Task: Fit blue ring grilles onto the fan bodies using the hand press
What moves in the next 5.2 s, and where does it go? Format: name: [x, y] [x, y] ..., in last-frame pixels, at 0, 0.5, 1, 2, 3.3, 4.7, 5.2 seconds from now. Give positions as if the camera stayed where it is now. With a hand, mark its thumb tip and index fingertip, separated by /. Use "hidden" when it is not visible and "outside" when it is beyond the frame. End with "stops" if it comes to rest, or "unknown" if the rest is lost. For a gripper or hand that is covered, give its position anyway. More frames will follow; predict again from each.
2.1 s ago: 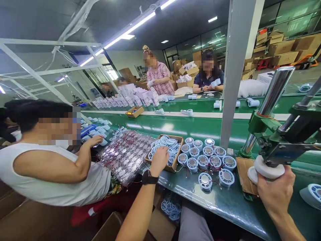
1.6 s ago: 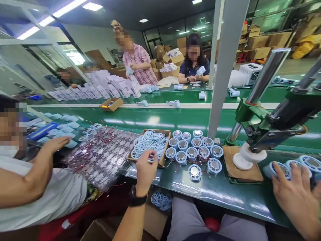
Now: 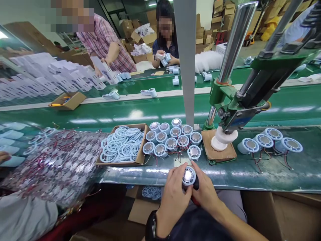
light blue fan body: [189, 177] [187, 179] [187, 179] [195, 197] [204, 210] [215, 143] [219, 144]
blue ring grille: [189, 175] [187, 178] [187, 177] [196, 198] [206, 214] [217, 141] [221, 142]
press lever with red knob: hidden hidden hidden outside outside [294, 43] outside
left hand: [184, 183]/[188, 164] [184, 185]/[186, 167] [184, 186]/[185, 169] [203, 210]/[189, 179] [210, 230]/[196, 190] [221, 149]/[219, 135] [227, 152]/[223, 134]
right hand: [192, 183]/[191, 161] [191, 182]/[186, 165] [192, 185]/[186, 167] [197, 196]/[199, 178] [202, 210]/[219, 192] unknown

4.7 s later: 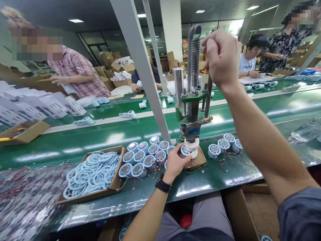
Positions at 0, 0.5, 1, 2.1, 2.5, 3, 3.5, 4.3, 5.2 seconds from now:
light blue fan body: [186, 152] [190, 152] [192, 152] [216, 157] stops
light blue fan body: [170, 165] [170, 165] [170, 165] [170, 165] [167, 167] [181, 183] [174, 188] [173, 187] [174, 194]
blue ring grille: [186, 150] [190, 150] [192, 149] [217, 155] stops
blue ring grille: hidden hidden hidden [108, 158] [156, 190] [156, 188] [174, 185] [173, 185] [174, 193]
press lever with red knob: [210, 84] [219, 85] [236, 105] [209, 79] stops
left hand: [190, 156]/[188, 144] [196, 158]/[192, 143] [190, 156]/[186, 140] [115, 162]/[115, 161] [151, 199]/[155, 189] [158, 194]/[150, 175] [173, 193]/[167, 174] [173, 191]/[166, 175] [177, 202]/[162, 177]
right hand: [213, 32]/[205, 44] [255, 28]/[213, 58] [259, 93]/[252, 78] [216, 162]/[210, 154] [165, 177]/[161, 168] [180, 188]/[177, 179] [178, 193]/[176, 173] [176, 191]/[175, 170] [180, 197]/[187, 174]

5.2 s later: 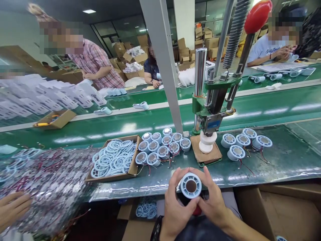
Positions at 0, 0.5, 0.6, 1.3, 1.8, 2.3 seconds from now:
light blue fan body: [191, 187] [192, 188] [193, 189] [193, 190] [195, 192] [196, 193]
blue ring grille: [191, 185] [193, 187] [193, 188] [194, 189] [196, 193] [195, 194]
left hand: [193, 194]/[178, 169] [196, 196]/[184, 171] [197, 197]/[183, 170] [198, 201]/[189, 174] [201, 205]/[191, 175] [205, 214]/[192, 177]
right hand: [197, 190]/[206, 169] [196, 191]/[210, 167] [197, 191]/[211, 168] [198, 192]/[215, 167] [202, 193]/[219, 174] [203, 195]/[223, 179]

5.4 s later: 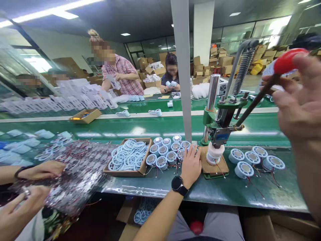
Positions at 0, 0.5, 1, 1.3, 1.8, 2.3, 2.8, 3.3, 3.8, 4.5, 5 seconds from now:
light blue fan body: [214, 158] [218, 156] [241, 170] [244, 172] stops
light blue fan body: [194, 150] [194, 167] [192, 167] [192, 167] [198, 185] [192, 190] [192, 189] [196, 195] [197, 197] [193, 199] [196, 203]
blue ring grille: [214, 155] [219, 154] [242, 168] [246, 171] stops
blue ring grille: hidden hidden [128, 153] [124, 152] [179, 185] [192, 186] [192, 186] [196, 193] [199, 196] [197, 195] [200, 203]
press lever with red knob: [263, 92] [255, 90] [248, 87] stops
left hand: [199, 160]/[203, 149] [194, 169]/[194, 159] [136, 156]/[134, 155] [130, 154]/[133, 151] [177, 184]/[180, 176] [189, 193]/[186, 175] [189, 192]/[190, 176] [200, 206]/[178, 180] [205, 212]/[180, 181] [201, 203]/[180, 179] [203, 214]/[189, 191]
right hand: [268, 100]/[270, 71] [212, 157]/[229, 145] [239, 174]/[236, 166] [204, 180]/[199, 168] [198, 189]/[194, 187] [195, 193]/[194, 177] [192, 193]/[193, 175] [194, 199]/[203, 176] [191, 203]/[200, 177] [187, 209]/[193, 177] [189, 214]/[199, 178]

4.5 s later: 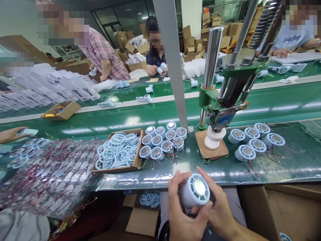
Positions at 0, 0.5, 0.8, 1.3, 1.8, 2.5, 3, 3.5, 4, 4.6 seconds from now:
light blue fan body: [195, 191] [199, 198] [197, 198] [197, 194] [197, 193] [200, 183] [204, 140] [214, 142] [216, 144] [216, 144]
light blue fan body: [178, 143] [178, 143] [178, 143] [178, 143] [178, 143] [178, 143] [178, 143] [178, 143] [178, 144] [190, 156]
blue ring grille: [200, 188] [204, 198] [202, 198] [202, 193] [201, 192] [203, 182] [208, 139] [218, 140] [219, 143] [219, 143]
press lever with red knob: [271, 37] [271, 37] [271, 37] [271, 37] [271, 37] [271, 37] [271, 37] [267, 47] [288, 150] [273, 36]
left hand: [204, 196]/[178, 174] [208, 208]/[190, 186] [184, 204]/[178, 179] [196, 208]/[182, 180] [198, 201]/[182, 178] [203, 186]/[196, 165] [209, 143]/[202, 133] [220, 143]/[216, 132] [190, 150]/[192, 139] [191, 160]/[194, 153]
right hand: [189, 205]/[193, 168] [192, 211]/[200, 171] [190, 205]/[197, 173] [190, 205]/[195, 171] [200, 191]/[215, 173] [203, 183]/[199, 164] outside outside/[264, 5] outside [251, 112]/[297, 83]

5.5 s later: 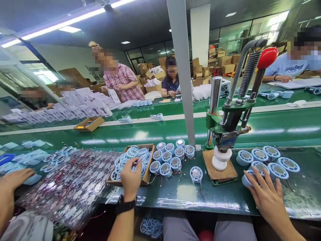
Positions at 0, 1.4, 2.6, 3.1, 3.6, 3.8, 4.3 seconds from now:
light blue fan body: [196, 175] [203, 196] [205, 202] [210, 210] [209, 209] [209, 209] [209, 218]
blue ring grille: [136, 161] [203, 193] [205, 200] [212, 210] [210, 208] [210, 209] [209, 221]
left hand: [142, 163]/[145, 162] [199, 202]/[200, 174] [208, 208]/[191, 183] [214, 230]/[188, 188] [221, 229]/[202, 189] [218, 224]/[205, 192] outside/[205, 203]
right hand: [251, 185]/[243, 174] [206, 202]/[205, 181] [204, 205]/[209, 181] [205, 218]/[226, 182] [206, 218]/[224, 181] [210, 217]/[229, 186] [210, 226]/[234, 204]

